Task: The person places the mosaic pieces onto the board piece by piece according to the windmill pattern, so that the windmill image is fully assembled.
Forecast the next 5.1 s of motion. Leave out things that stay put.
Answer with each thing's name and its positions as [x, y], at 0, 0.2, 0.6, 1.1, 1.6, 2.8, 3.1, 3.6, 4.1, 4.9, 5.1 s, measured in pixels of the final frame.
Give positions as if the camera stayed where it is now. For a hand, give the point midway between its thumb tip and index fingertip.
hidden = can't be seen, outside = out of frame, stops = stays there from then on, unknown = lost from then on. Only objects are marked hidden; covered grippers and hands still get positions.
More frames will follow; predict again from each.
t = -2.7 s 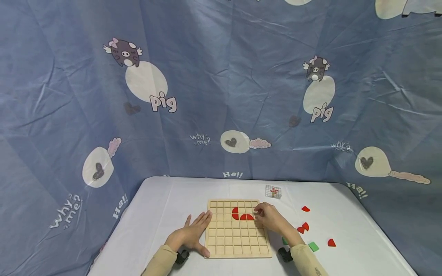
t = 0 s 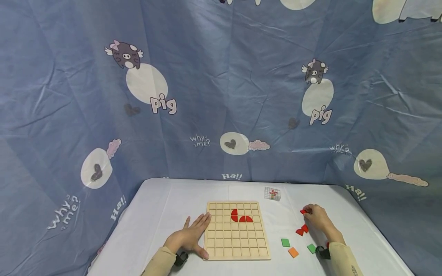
red quarter-circle mosaic piece: [304, 212] [304, 212] [304, 211] [304, 212] [293, 211] [242, 220] [233, 222] [227, 224] stops
right hand: [300, 213] [300, 213] [300, 214] [300, 214] [287, 213] [237, 222] [227, 223] [222, 225] stops

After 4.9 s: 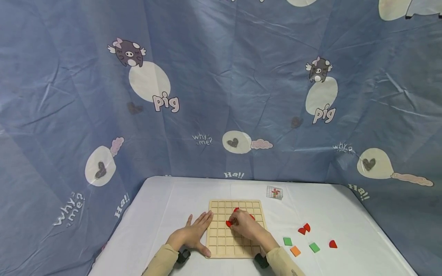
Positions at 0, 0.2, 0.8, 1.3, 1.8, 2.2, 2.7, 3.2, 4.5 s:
right hand: [225, 225] [226, 224] [225, 223] [225, 224] [230, 220] [244, 218] [268, 223] [294, 228] [322, 242]

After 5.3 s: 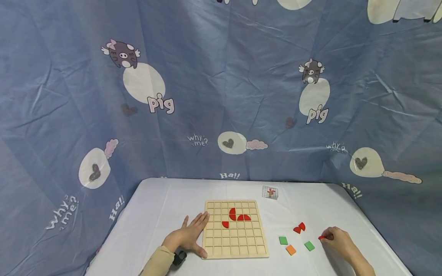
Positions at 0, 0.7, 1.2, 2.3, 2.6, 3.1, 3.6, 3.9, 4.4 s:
red quarter-circle mosaic piece: [322, 238] [321, 234] [322, 234] [320, 235] [319, 235] [319, 235] [318, 233] [313, 229] [295, 221]
right hand: [317, 239] [315, 235] [314, 235] [314, 237] [313, 237] [313, 237] [311, 235] [307, 231] [288, 223]

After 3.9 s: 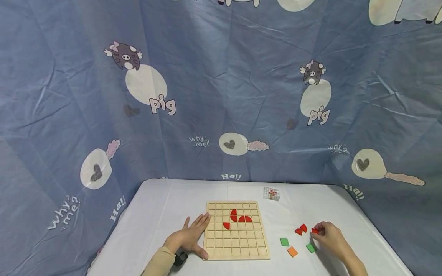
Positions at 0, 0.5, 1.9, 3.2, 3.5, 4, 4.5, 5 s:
red quarter-circle mosaic piece: [315, 231] [296, 223] [240, 222] [234, 225] stops
right hand: [309, 233] [290, 224] [234, 223] [229, 226] [230, 226] [229, 226] [231, 225] [250, 225]

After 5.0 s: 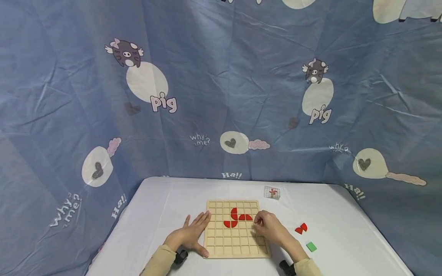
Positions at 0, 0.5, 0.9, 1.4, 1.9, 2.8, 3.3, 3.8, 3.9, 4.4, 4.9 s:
red quarter-circle mosaic piece: [299, 231] [299, 231] [299, 231] [298, 230] [297, 229] [295, 228] [295, 229] [294, 229] [294, 228] [290, 223] [269, 219]
right hand: [250, 224] [280, 228] [295, 229] [296, 232] [294, 231] [291, 231] [291, 230] [290, 230] [290, 230] [284, 225] [264, 220]

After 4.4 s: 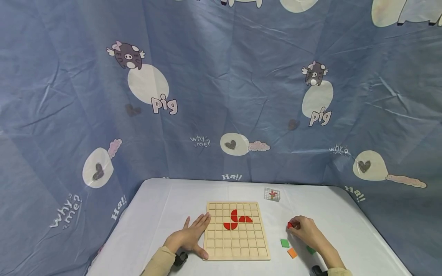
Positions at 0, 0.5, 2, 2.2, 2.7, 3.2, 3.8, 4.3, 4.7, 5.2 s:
red quarter-circle mosaic piece: [290, 225] [269, 220] [243, 226] stops
right hand: [285, 227] [264, 222] [238, 227] [238, 226] [238, 227] [237, 227] [247, 223] [269, 225] [288, 229] [301, 229]

